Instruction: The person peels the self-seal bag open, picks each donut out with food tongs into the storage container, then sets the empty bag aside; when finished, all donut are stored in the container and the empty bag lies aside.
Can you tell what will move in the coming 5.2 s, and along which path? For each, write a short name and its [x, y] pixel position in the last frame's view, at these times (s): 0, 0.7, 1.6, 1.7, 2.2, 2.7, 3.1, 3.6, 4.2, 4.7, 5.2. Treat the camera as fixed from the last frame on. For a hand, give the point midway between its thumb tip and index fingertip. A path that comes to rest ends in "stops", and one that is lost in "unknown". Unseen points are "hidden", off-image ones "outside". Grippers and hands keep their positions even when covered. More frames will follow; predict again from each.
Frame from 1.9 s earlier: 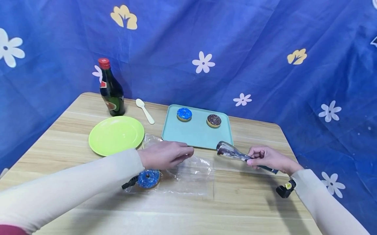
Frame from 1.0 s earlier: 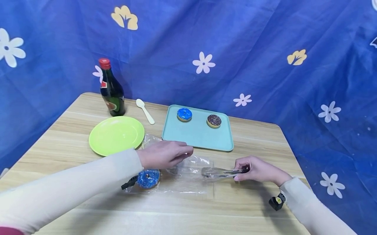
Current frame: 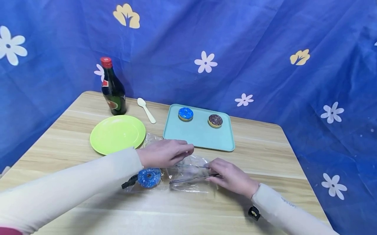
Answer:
metal food tongs: [193, 174] [182, 174] [183, 174] [185, 174] [205, 172] [227, 172] [240, 171] [251, 163] [216, 139] [206, 138] [207, 138]
blue frosted donut: [150, 178] [150, 178] [149, 178] [152, 178] [172, 176] [195, 171] [208, 167] [221, 151] [192, 131] [183, 130] [184, 131]
right hand: [195, 175] [184, 173] [184, 176] [187, 176] [204, 177] [225, 178] [238, 178] [247, 169] [214, 147] [203, 146] [204, 146]

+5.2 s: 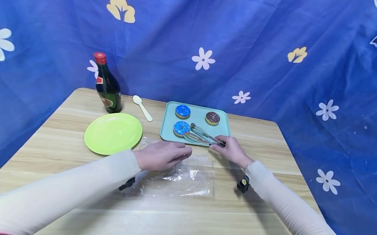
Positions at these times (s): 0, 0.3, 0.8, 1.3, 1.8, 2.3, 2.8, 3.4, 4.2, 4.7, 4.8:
metal food tongs: [205, 136] [212, 136] [235, 153] [237, 171] [221, 166] [199, 166] [189, 163] [185, 162] [184, 162] [195, 165] [200, 166]
right hand: [202, 144] [208, 144] [233, 160] [238, 177] [219, 173] [197, 171] [185, 168] [183, 168] [181, 169] [194, 168] [200, 169]

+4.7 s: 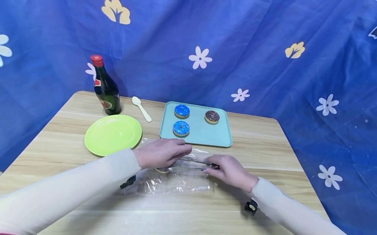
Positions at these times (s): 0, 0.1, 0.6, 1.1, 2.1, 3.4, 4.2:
metal food tongs: [194, 164] [200, 165] [229, 165] [248, 157] [233, 141] [252, 138] [252, 140]
chocolate sprinkled donut: [164, 167] [170, 165] [197, 163] [218, 149] [212, 133] stops
left hand: [175, 156] [175, 156] [176, 157] [175, 158] [177, 161] [178, 177] [179, 178]
right hand: [194, 168] [199, 168] [226, 169] [246, 162] [231, 147] [249, 147] [248, 151]

